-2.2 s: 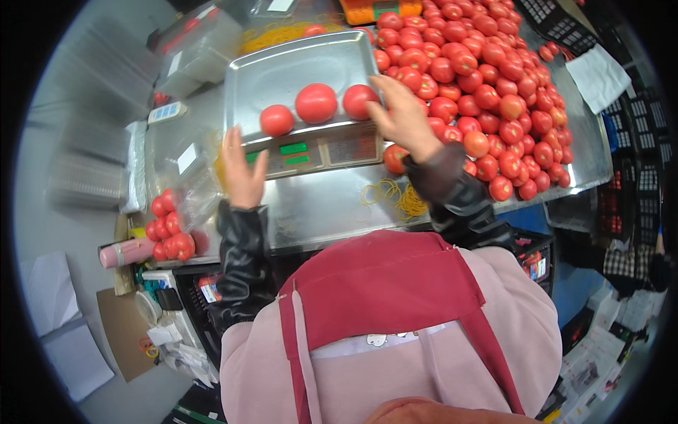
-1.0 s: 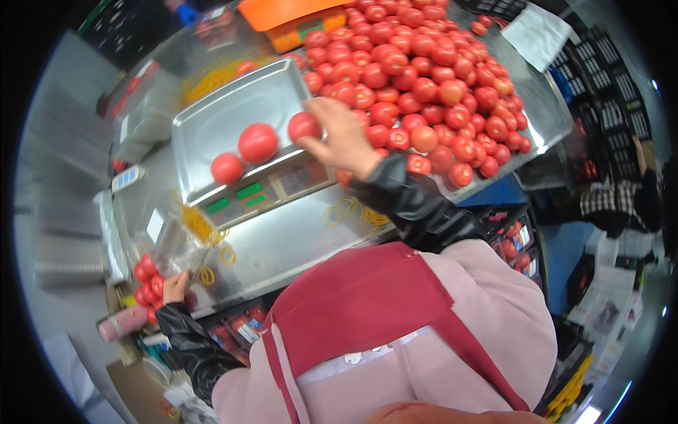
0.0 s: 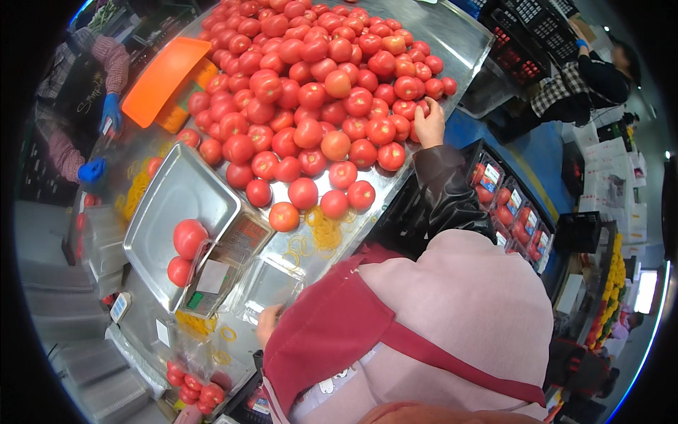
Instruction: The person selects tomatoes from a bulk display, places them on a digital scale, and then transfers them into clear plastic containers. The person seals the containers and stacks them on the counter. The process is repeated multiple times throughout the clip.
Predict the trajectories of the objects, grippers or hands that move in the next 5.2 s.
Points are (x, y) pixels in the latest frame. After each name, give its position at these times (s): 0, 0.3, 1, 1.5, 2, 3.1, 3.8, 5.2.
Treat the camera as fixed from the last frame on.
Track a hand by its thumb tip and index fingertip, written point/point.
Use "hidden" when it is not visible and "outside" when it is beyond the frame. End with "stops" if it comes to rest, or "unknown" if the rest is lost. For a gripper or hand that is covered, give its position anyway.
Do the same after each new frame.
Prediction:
medium red tomato: hidden hidden (226, 120) (205, 199) (205, 199) (266, 140) hidden hidden
clear plastic clamshell container with label: (254, 288) (258, 294) (275, 287) (281, 283) (279, 282) (282, 282) (279, 281) (274, 293)
left hand: (275, 317)/(268, 310) (229, 311)/(208, 311) (249, 299)/(246, 292) (253, 296)/(247, 286) (252, 290)/(247, 281) (247, 295)/(241, 286) (250, 298)/(244, 288) (208, 233)/(180, 214)
right hand: (414, 105)/(423, 97) (354, 92)/(354, 83) (221, 133)/(225, 108) (222, 179)/(213, 155) (209, 192)/(191, 173) (264, 155)/(264, 145) (259, 139)/(255, 132) (209, 193)/(197, 172)

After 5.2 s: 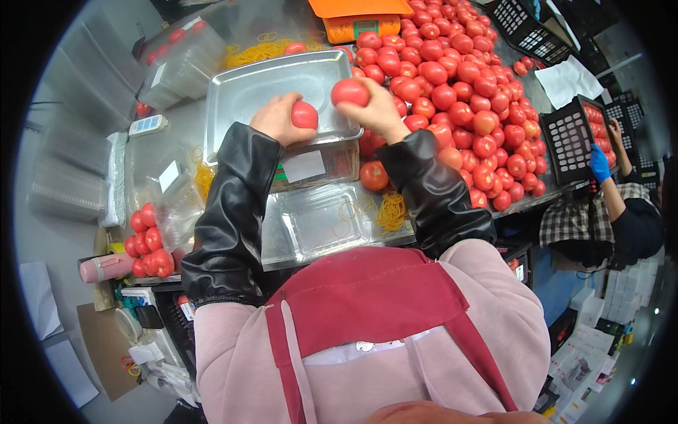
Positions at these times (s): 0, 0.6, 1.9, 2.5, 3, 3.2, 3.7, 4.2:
small red tomato: (260, 137) (260, 137) (260, 137) (320, 233) (257, 242) hidden hidden hidden
large red tomato: (301, 117) (316, 215) (300, 213) (293, 213) (237, 201) (235, 210) (288, 190) (226, 293)
plump red tomato: (350, 94) (340, 203) (334, 203) (329, 200) (277, 230) (273, 259) (312, 244) (248, 310)
clear plastic clamshell container with label: (321, 217) (321, 217) (321, 217) (312, 221) (254, 224) (251, 238) (289, 223) (234, 313)
left hand: (310, 130)/(298, 97) (321, 230)/(328, 201) (269, 199)/(258, 178) (292, 245)/(284, 228) (228, 244)/(252, 219) (229, 248)/(249, 223) (261, 228)/(284, 211) (232, 323)/(237, 296)
right hand: (346, 104)/(348, 82) (343, 214)/(330, 188) (359, 215)/(359, 204) (355, 241)/(357, 226) (329, 243)/(330, 239) (336, 226)/(336, 221) (286, 166)/(275, 169) (275, 250)/(252, 258)

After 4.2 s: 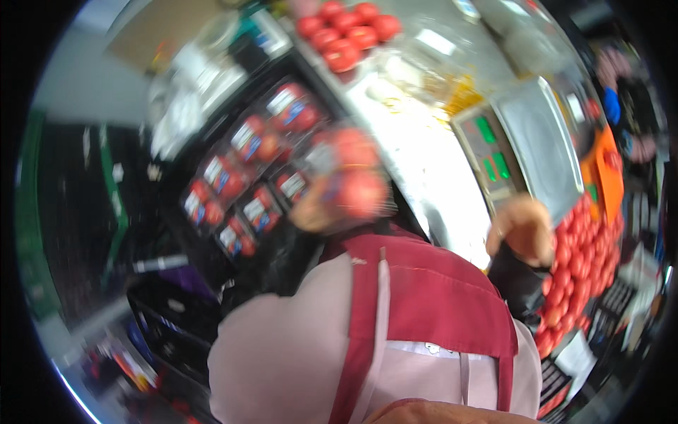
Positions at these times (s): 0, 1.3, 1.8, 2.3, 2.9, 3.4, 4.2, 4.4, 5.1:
clear plastic clamshell container with label: hidden hidden hidden hidden hidden hidden hidden (489, 104) (438, 64)
small red tomato: hidden (548, 336) (545, 219) (536, 201) (535, 172) (532, 147) stops
small red tomato: hidden hidden hidden hidden hidden hidden (543, 201) (543, 131) (514, 109)
small red tomato: hidden hidden hidden hidden hidden hidden hidden (552, 233) (542, 195)
orange-red tomato: (554, 313) (554, 313) (550, 310) (529, 308) hidden hidden hidden hidden hidden
left hand: (322, 175)/(357, 169) (489, 262)/(509, 263) (532, 217)/(550, 203) (523, 196)/(542, 191) (516, 268)/(549, 264) (523, 252)/(552, 248) (535, 205)/(557, 190) (542, 142)/(548, 114) (388, 94)/(396, 71)
right hand: (523, 249)/(494, 219) (543, 324)/(550, 331) (543, 303)/(555, 308) (525, 304)/(536, 302) (537, 267)/(540, 253) (546, 258)/(549, 247) (563, 225)/(567, 224) (553, 234)/(561, 236) (539, 246)/(548, 242)

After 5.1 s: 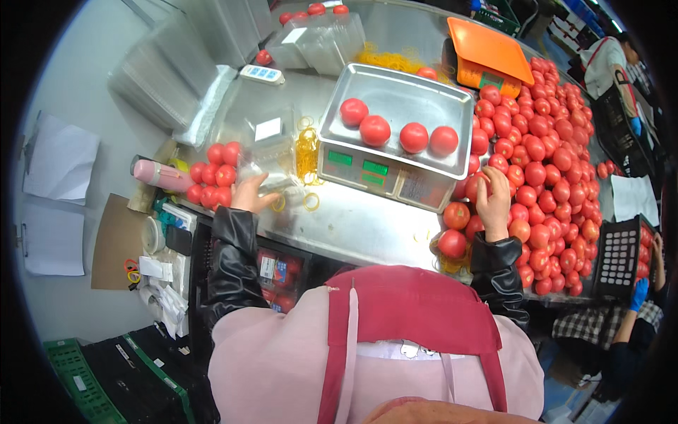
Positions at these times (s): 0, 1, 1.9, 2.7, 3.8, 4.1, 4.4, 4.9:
clear plastic clamshell container with label: (267, 154) (243, 138) (384, 232) (384, 232) (384, 232) (384, 232) (373, 240) (384, 238)
small red tomato: (374, 130) (374, 130) (374, 130) (374, 130) (394, 203) (387, 223) (377, 219) (372, 218)
small red tomato: (413, 138) (413, 138) (413, 138) (422, 128) hidden hidden (406, 221) (404, 222)
small red tomato: (354, 111) (354, 111) (335, 115) (408, 225) (373, 239) (364, 243) stops
small red tomato: (444, 141) (444, 141) (477, 151) hidden hidden hidden (403, 246) (400, 248)
left hand: (272, 194)/(265, 174) (266, 177)/(265, 176) (351, 124)/(339, 100) (408, 236)/(417, 210) (406, 221)/(416, 206) (397, 208)/(404, 200) (354, 179)/(346, 162) (353, 240)/(351, 226)
right hand: (481, 180)/(485, 169) (477, 191)/(488, 175) (470, 149)/(475, 136) (415, 135)/(420, 117) (381, 209)/(382, 185) (383, 243)/(383, 232) (423, 246)/(429, 233) (416, 263)/(416, 250)

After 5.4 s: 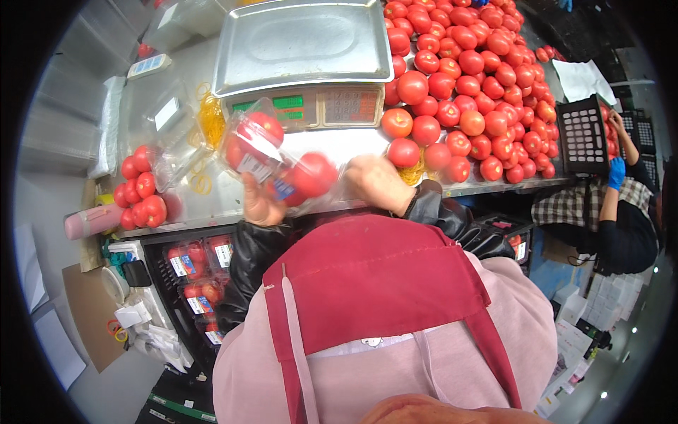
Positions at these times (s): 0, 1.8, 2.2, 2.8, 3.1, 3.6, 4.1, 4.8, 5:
clear plastic clamshell container with label: (278, 159) (507, 263) (471, 356) hidden hidden hidden (465, 354) stops
left hand: (240, 179)/(263, 151) (431, 185)/(444, 161) (417, 173)/(423, 167) (427, 182)/(430, 174) (397, 164)/(395, 151) (297, 208)/(299, 194) (344, 195)/(347, 186) (446, 265)/(447, 257) (444, 270)/(446, 263)
right hand: (354, 184)/(355, 181) (486, 270)/(486, 259) (470, 362)/(463, 363) (514, 293)/(518, 295) (545, 132)/(545, 124) (407, 150)/(399, 149) (435, 262)/(435, 253) (414, 402)/(414, 412) (408, 396)/(407, 408)

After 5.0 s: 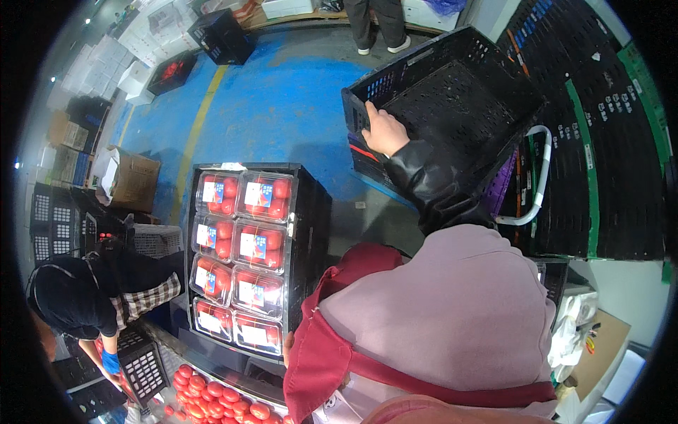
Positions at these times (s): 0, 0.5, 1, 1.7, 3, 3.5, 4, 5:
black plastic crate: (445, 111) (443, 107) (398, 100) (202, 269) (230, 289) (220, 259) (203, 286) (203, 286)
left hand: (298, 337)/(292, 330) (312, 348)/(304, 342) (327, 342)/(319, 335) (335, 379)/(328, 374) (263, 388)/(250, 389) (261, 392)/(250, 392) (306, 385)/(286, 399) (372, 413)/(366, 413)
right hand: (366, 134)/(371, 104) (382, 132)/(388, 125) (376, 66)/(381, 63) (181, 337)/(182, 332) (289, 153)/(285, 143) (321, 246)/(321, 239) (331, 297)/(329, 295) outside/(244, 422)

